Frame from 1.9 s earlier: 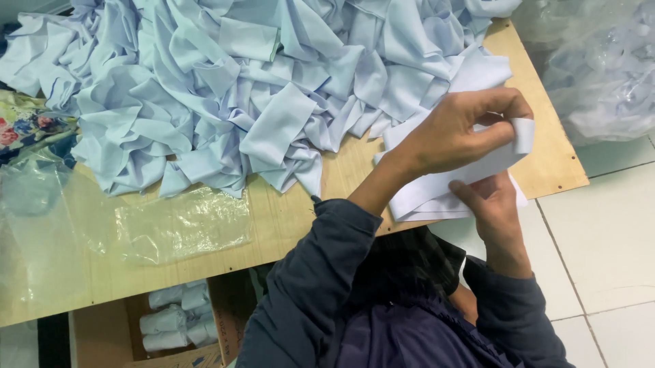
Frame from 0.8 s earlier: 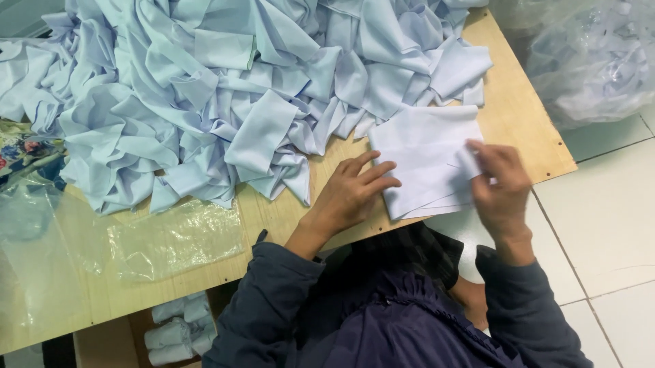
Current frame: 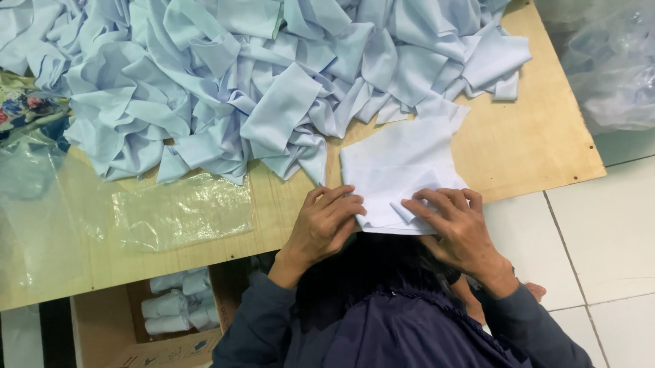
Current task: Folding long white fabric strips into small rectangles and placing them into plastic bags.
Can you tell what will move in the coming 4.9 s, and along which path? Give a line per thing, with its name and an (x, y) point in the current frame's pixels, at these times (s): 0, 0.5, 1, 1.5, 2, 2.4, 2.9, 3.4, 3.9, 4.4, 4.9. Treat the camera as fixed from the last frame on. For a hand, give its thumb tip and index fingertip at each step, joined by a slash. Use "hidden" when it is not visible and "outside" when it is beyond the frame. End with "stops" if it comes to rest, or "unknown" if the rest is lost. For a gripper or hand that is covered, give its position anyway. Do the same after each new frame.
white fabric strip: (399, 179) (381, 187) (376, 179) (371, 181) (372, 179) (374, 176) (370, 176) (367, 184) (367, 195) stops
left hand: (357, 215)/(364, 210) (347, 233)/(353, 226) (341, 221)/(340, 216) (353, 217)/(357, 201) (378, 208)/(382, 193) (377, 215)/(375, 191) (381, 214)/(383, 194) (378, 215)/(380, 194) (343, 206)/(351, 195) (337, 202)/(337, 203) (332, 204)/(338, 192)
right hand: (414, 225)/(405, 204) (416, 222)/(400, 212) (412, 193)/(409, 188) (400, 193)/(401, 188) (400, 192)/(403, 186) (421, 188)/(412, 172) (378, 155)/(371, 137) (378, 167)/(376, 158) (389, 193)/(381, 193) (396, 188)/(380, 180) (404, 188)/(392, 190)

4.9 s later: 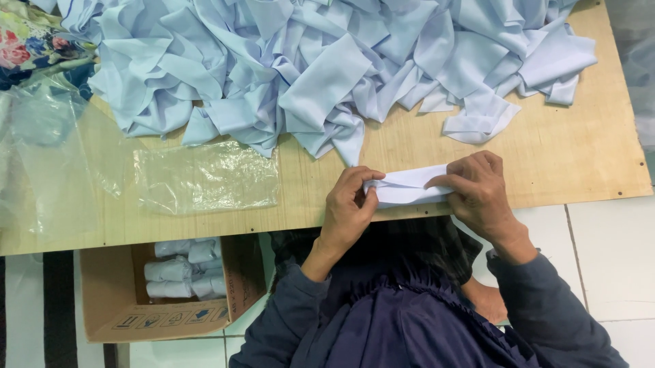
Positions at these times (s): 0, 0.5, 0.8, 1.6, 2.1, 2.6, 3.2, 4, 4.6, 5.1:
white fabric strip: (409, 185) (413, 185) (414, 185) (417, 187) (418, 188) (431, 186) (446, 183) (436, 185) (431, 185) (427, 187)
left hand: (374, 189)/(383, 177) (369, 191)/(390, 174) (371, 194)/(390, 181) (377, 192)/(385, 177) (391, 201)/(386, 189) (399, 197)/(440, 175) (398, 198)/(441, 178) (404, 196)/(448, 174) (395, 192)/(423, 163) (392, 195)/(432, 171)
right hand: (446, 183)/(434, 183) (453, 186)/(442, 180) (449, 189)/(447, 183) (451, 178)/(445, 174) (454, 179)/(446, 176) (457, 180)/(453, 172) (474, 177)/(501, 167) (459, 186)/(470, 154) (460, 179)/(470, 139) (435, 193)/(450, 146)

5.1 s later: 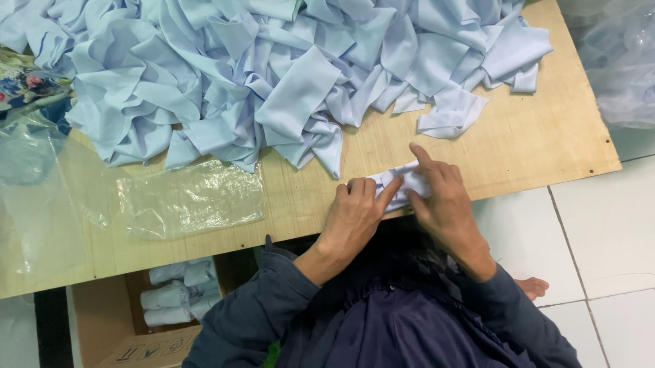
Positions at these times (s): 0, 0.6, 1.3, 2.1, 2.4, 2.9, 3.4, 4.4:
white fabric strip: (399, 187) (398, 184) (406, 189) (402, 192) (399, 192) (393, 193) (394, 191) (383, 199)
left hand: (369, 198)/(402, 171) (371, 197)/(380, 159) (390, 194)/(397, 165) (394, 195)/(396, 179) (393, 196)/(390, 188) (380, 199)/(379, 180) (386, 201)/(387, 194) (387, 210)/(373, 196)
right hand: (407, 192)/(413, 145) (412, 185)/(421, 148) (421, 177)/(411, 165) (413, 179)/(404, 160) (413, 191)/(413, 163) (411, 188)/(433, 148) (399, 193)/(410, 167) (403, 211)/(392, 189)

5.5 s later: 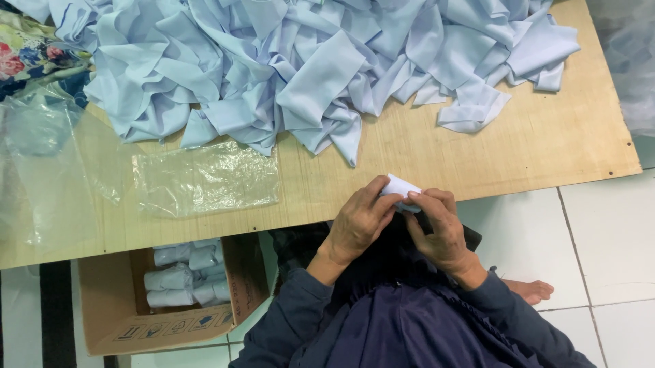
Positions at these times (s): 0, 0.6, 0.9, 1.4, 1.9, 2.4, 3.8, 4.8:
white fabric strip: (401, 192) (399, 191) (398, 192) (379, 208) (301, 226) (282, 198) (223, 201) (199, 197)
clear plastic bag: (206, 179) (206, 179) (206, 179) (206, 179) (206, 179) (205, 178) (224, 210) (219, 199)
left hand: (395, 204)/(400, 192) (398, 215)/(396, 200) (399, 206)/(383, 197) (386, 218)/(376, 181) (310, 229)/(293, 203) (259, 194)/(253, 190) (245, 203)/(238, 187) (259, 190)/(230, 167)
right hand: (405, 207)/(408, 187) (404, 210)/(406, 194) (404, 206)/(423, 175) (390, 219)/(396, 181) (333, 223)/(327, 201) (316, 193)/(315, 177) (266, 185)/(261, 172) (239, 181)/(248, 169)

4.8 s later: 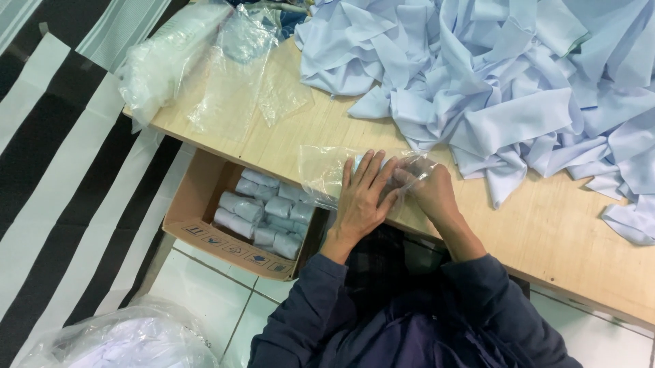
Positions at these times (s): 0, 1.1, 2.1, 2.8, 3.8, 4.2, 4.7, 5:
white fabric strip: (372, 168) (325, 164) (313, 161) (316, 148) (347, 145) stops
clear plastic bag: (363, 178) (349, 178) (354, 179) (353, 160) (384, 161) stops
white fabric strip: (521, 131) (521, 131) (521, 131) (521, 131) (548, 172) (561, 174) (561, 174) (536, 166)
left hand: (402, 190)/(396, 158) (346, 167)/(339, 148) (363, 188)/(362, 163) (343, 172)/(335, 147) (516, 213)/(524, 203) (518, 216)/(520, 203) (494, 178)/(501, 162) (498, 177)/(503, 164)
right hand: (390, 173)/(397, 168) (378, 192)/(359, 158) (409, 192)/(386, 153) (557, 217)/(547, 180) (562, 160)/(581, 137) (628, 165)/(618, 154) (636, 151)/(636, 136) (541, 148)/(541, 138)

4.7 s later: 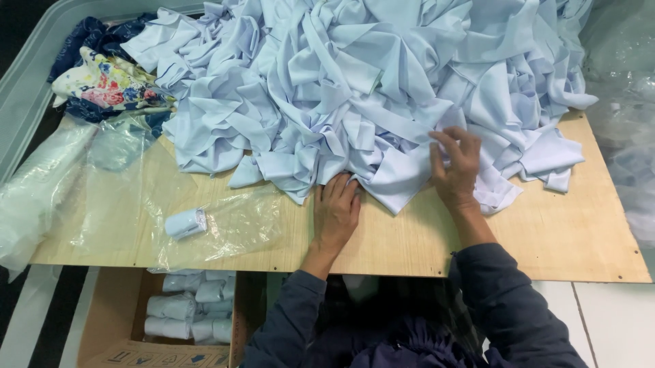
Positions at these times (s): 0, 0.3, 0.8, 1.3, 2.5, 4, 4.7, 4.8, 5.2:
white fabric strip: (401, 176) (382, 176) (422, 162) (423, 170) (393, 221) (395, 236) (392, 232) (390, 232) (385, 227)
left hand: (359, 195)/(358, 181) (360, 194)/(359, 182) (363, 196)/(359, 183) (386, 198)/(386, 186) (334, 232)/(315, 197) (337, 276)/(338, 267) (328, 223)/(331, 209) (327, 219)/(331, 206) (328, 220)/(326, 212)
right hand: (437, 144)/(430, 134) (376, 162)/(370, 155) (472, 123)/(465, 146) (451, 126)/(449, 150) (444, 187)/(443, 200) (455, 283)/(440, 277) (437, 222)/(435, 212) (438, 222)/(436, 214) (441, 233)/(442, 227)

